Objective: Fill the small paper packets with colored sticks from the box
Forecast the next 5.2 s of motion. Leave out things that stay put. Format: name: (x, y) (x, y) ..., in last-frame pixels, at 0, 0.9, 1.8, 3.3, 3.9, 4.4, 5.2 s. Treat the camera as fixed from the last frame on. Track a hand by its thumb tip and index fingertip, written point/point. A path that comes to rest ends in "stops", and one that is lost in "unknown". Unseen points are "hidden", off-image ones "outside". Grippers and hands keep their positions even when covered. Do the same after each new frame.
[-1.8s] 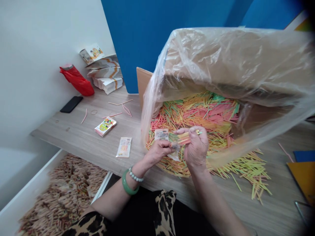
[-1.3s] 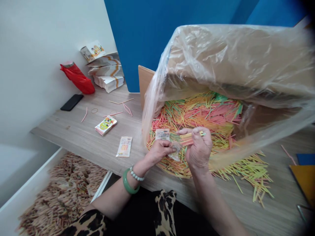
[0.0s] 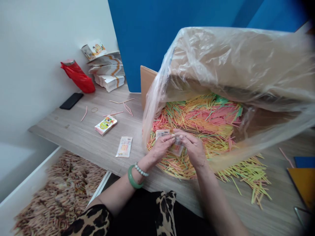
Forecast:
small printed packet: (176, 147) (146, 167) (129, 149) stops
small printed packet: (162, 136) (162, 136) (164, 139) (169, 158) (165, 157) (168, 159) (164, 158)
left hand: (178, 139)/(181, 140) (152, 161)/(151, 162) (126, 139)/(124, 134) (180, 159)/(177, 156) (174, 159)/(172, 155) (179, 160)/(177, 156) (172, 158)/(170, 155)
right hand: (181, 136)/(177, 134) (144, 168)/(142, 168) (172, 143)/(170, 143) (189, 142)/(186, 140) (191, 141)/(187, 137) (202, 140)/(196, 138) (205, 137)/(202, 136)

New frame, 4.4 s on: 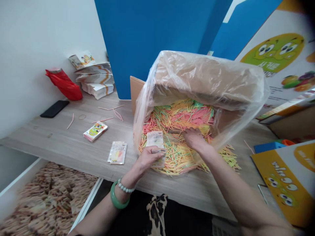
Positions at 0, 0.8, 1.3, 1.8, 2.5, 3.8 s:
small printed packet: (158, 157) (154, 156) (158, 142) (174, 142) (165, 146) (168, 143)
bunch of colored sticks: hidden (188, 134) (175, 134) (176, 142) (172, 137) (177, 135)
left hand: (168, 154)/(166, 152) (162, 153)/(160, 152) (162, 144)/(161, 142) (176, 144)/(179, 145) (166, 141)/(163, 139) (172, 145)/(164, 150)
right hand: (186, 138)/(182, 137) (189, 136)/(186, 135) (171, 134)/(171, 136) (168, 140)/(167, 142) (173, 138)/(171, 138) (178, 128)/(179, 131)

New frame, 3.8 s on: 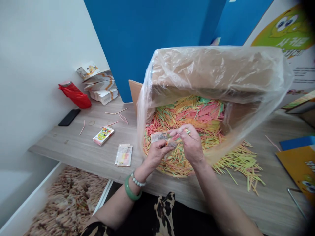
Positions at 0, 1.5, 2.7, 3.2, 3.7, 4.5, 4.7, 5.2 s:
small printed packet: (170, 146) (169, 148) (167, 142) (162, 143) (150, 162) (142, 177) (140, 177) (132, 167)
bunch of colored sticks: (179, 136) (173, 140) (169, 138) hidden hidden hidden hidden hidden
left hand: (175, 147)/(168, 152) (174, 149)/(167, 154) (172, 143)/(169, 145) (165, 145)/(165, 138) (154, 156)/(158, 152) (142, 169)/(144, 172) (142, 170)/(143, 170) (134, 154)/(132, 163)
right hand: (179, 129)/(180, 131) (172, 135)/(174, 137) (186, 133)/(184, 132) (167, 142)/(169, 144) (151, 163)/(153, 160) (143, 178)/(144, 176) (140, 174)/(141, 175) (163, 143)/(167, 141)

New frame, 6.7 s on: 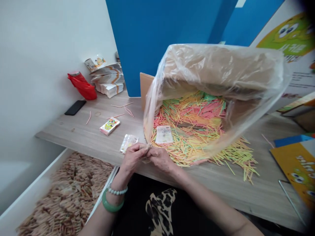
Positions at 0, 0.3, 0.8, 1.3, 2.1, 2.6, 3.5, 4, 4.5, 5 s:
small printed packet: (147, 153) (135, 147) (130, 147) stops
small printed packet: (164, 134) (166, 151) (168, 150) (170, 143) (164, 143) (164, 142) (185, 135) (185, 137) (172, 132) (174, 136)
bunch of colored sticks: hidden hidden hidden hidden hidden hidden hidden hidden (181, 130) (191, 127)
left hand: (147, 148)/(146, 150) (136, 142)/(138, 143) (167, 146)/(165, 142) (173, 141)/(172, 142) (168, 142)/(168, 140) (168, 141)/(167, 141) (184, 132)/(186, 134) (184, 135)/(187, 132) (178, 128)/(176, 129) unknown
right hand: (149, 159)/(147, 163) (165, 150)/(162, 147) (170, 148)/(167, 147) (196, 140)/(192, 139) (201, 133)/(194, 131) (193, 130)/(189, 128) (174, 131)/(173, 132) (177, 131)/(176, 132) (178, 133)/(175, 135) (194, 118)/(193, 120)

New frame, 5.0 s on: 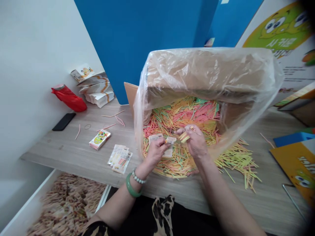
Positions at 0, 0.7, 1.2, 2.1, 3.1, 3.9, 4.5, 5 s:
small printed packet: (167, 146) (169, 152) (170, 153) (169, 154) (175, 145) (173, 152) (164, 157) (151, 167)
bunch of colored sticks: (184, 137) (177, 138) (178, 139) (173, 142) (175, 138) (175, 146) hidden hidden
right hand: (185, 127)/(185, 128) (180, 131)/(180, 133) (181, 128)/(181, 131) (172, 136)/(172, 139) (176, 133)/(172, 132) (175, 136)/(173, 134) (177, 150)/(176, 142) (159, 165)/(157, 166)

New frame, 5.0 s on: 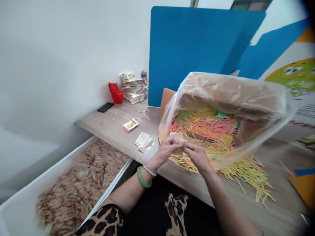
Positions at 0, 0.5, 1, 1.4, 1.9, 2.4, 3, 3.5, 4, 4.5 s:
small printed packet: (179, 143) (159, 156) (156, 146) (165, 151) (162, 152) (156, 145) (150, 141) stops
small printed packet: (175, 136) (175, 136) (175, 136) (175, 136) (175, 136) (176, 139) (192, 134) (177, 157) (177, 170) (180, 160)
left hand: (185, 146)/(183, 141) (164, 149)/(164, 152) (159, 140)/(159, 142) (167, 142)/(167, 137) (164, 155)/(164, 150) (158, 142)/(157, 144) (168, 138)/(168, 136) (180, 155)/(180, 155) (177, 167)/(176, 172) (181, 158)/(180, 162)
right hand: (183, 146)/(180, 148) (161, 157)/(160, 160) (174, 156)/(170, 155) (166, 156)/(165, 157) (162, 157)/(159, 161) (175, 145)/(175, 146) (194, 137)/(193, 138) (189, 157)/(185, 154) (185, 155)/(182, 154) (198, 139)/(196, 138)

